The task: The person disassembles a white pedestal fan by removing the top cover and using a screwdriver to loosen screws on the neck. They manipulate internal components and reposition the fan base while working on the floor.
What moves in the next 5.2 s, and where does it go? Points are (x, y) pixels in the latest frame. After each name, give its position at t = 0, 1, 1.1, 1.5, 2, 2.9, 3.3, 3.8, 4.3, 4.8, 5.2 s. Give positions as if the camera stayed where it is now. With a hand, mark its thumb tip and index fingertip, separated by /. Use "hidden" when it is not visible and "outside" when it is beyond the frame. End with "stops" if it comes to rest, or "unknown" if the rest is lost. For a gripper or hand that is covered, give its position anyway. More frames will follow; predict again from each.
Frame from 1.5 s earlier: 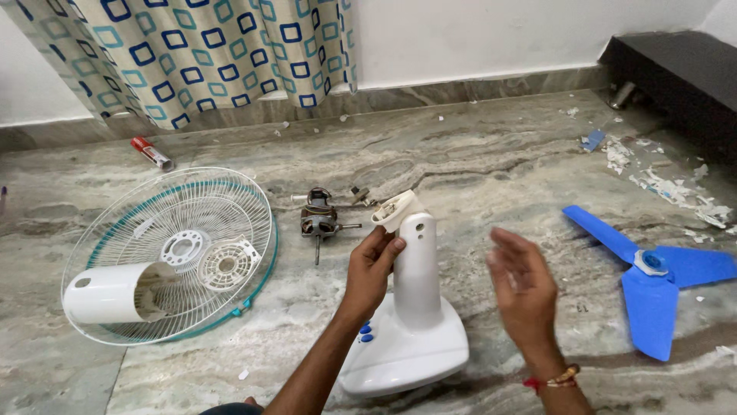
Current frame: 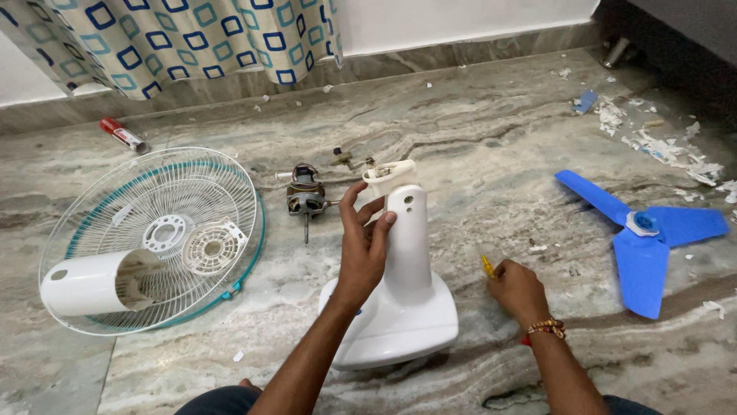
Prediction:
white fan base with neck: (405, 277) (408, 278) (409, 279) (410, 280) (412, 283) (409, 280) (408, 280) (409, 280) (416, 286) (409, 270) (416, 261)
yellow screwdriver: (488, 267) (451, 229) (452, 228) (452, 231) (450, 239) (448, 237) (446, 241) (437, 237) (439, 230) (442, 218) (463, 202)
left hand: (389, 215)/(362, 183) (401, 218)/(375, 175) (403, 219)/(375, 178) (405, 220)/(370, 178) (412, 219)/(387, 167) (408, 221)/(383, 169) (414, 225)/(384, 174) (415, 231)/(385, 178) (418, 232)/(392, 181) (407, 215)/(379, 161) (417, 207)/(384, 155)
right hand: (488, 281)/(499, 276) (462, 241)/(462, 228) (464, 239)/(465, 228) (458, 239)/(463, 232) (453, 242)/(459, 239) (451, 241)/(457, 241) (446, 243)/(448, 236) (437, 244)/(427, 253) (445, 255)/(444, 232) (444, 230)/(441, 203) (454, 202)/(462, 193)

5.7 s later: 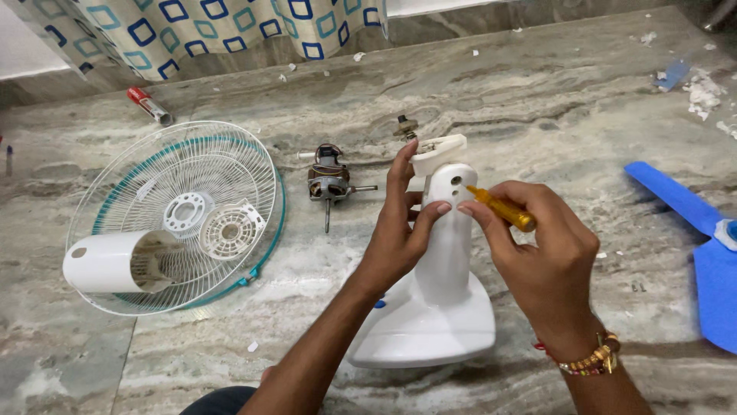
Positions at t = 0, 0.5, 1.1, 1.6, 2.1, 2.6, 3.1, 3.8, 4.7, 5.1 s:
yellow screwdriver: (493, 203) (476, 211) (481, 203) (530, 206) (492, 207) (477, 218) (479, 219) (492, 215) (499, 219) (482, 219)
left hand: (442, 210)/(409, 150) (437, 208)/(401, 150) (436, 208)/(402, 148) (428, 202)/(394, 146) (434, 205)/(396, 147) (439, 210)/(404, 150) stops
right hand: (472, 204)/(499, 191) (468, 222)/(478, 206) (496, 226)/(487, 210) (541, 218)/(549, 212) (497, 218)/(493, 211) (472, 221)/(476, 213) (476, 224)/(480, 228) (496, 230)/(476, 205) (492, 221)/(498, 204) (479, 221)/(477, 218)

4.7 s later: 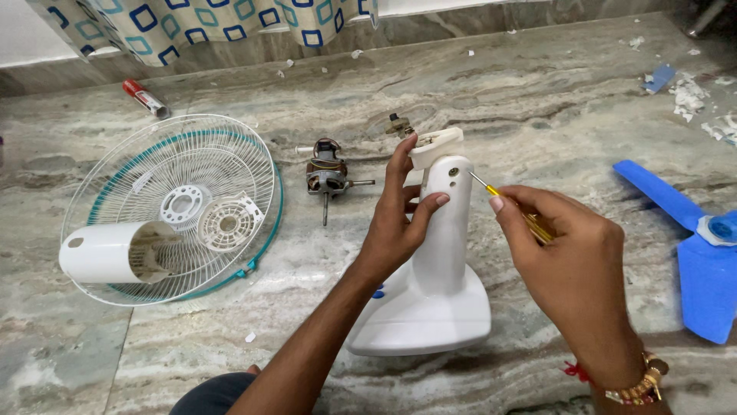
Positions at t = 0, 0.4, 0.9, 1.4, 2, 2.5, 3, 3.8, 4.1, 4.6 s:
yellow screwdriver: (507, 202) (488, 203) (488, 207) (482, 194) (501, 196) (512, 200) (482, 200) (482, 194) (488, 194) (499, 206)
right hand: (500, 203)/(506, 187) (485, 205)/(483, 203) (479, 203)/(485, 191) (499, 215)/(484, 191) (500, 215)/(505, 187) (505, 205)/(510, 190) (483, 205)/(480, 205) (490, 207)/(491, 191) (489, 209)/(493, 190) (490, 207)/(500, 196)

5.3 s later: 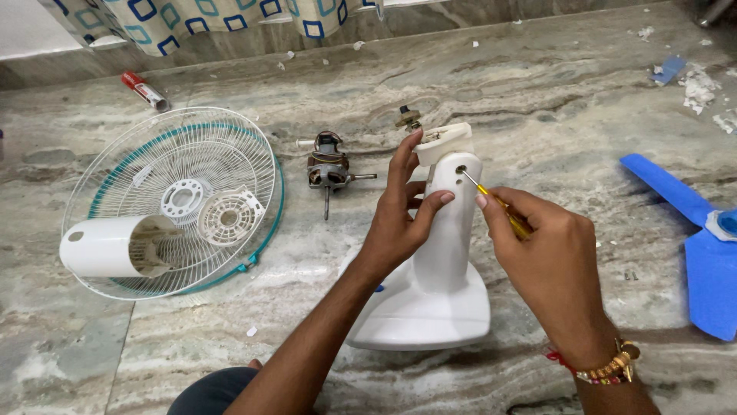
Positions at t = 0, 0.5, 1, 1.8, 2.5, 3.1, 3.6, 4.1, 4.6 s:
yellow screwdriver: (493, 199) (491, 193) (493, 184) (498, 200) (483, 191) (493, 185) (504, 200) (496, 200) (485, 194)
right hand: (482, 200)/(492, 189) (499, 207)/(487, 183) (499, 202)/(500, 182) (491, 200)/(500, 192) (484, 212)/(489, 192) (499, 205)/(497, 183) (496, 203)/(505, 189) (484, 201)/(493, 188) (483, 214)/(489, 193)

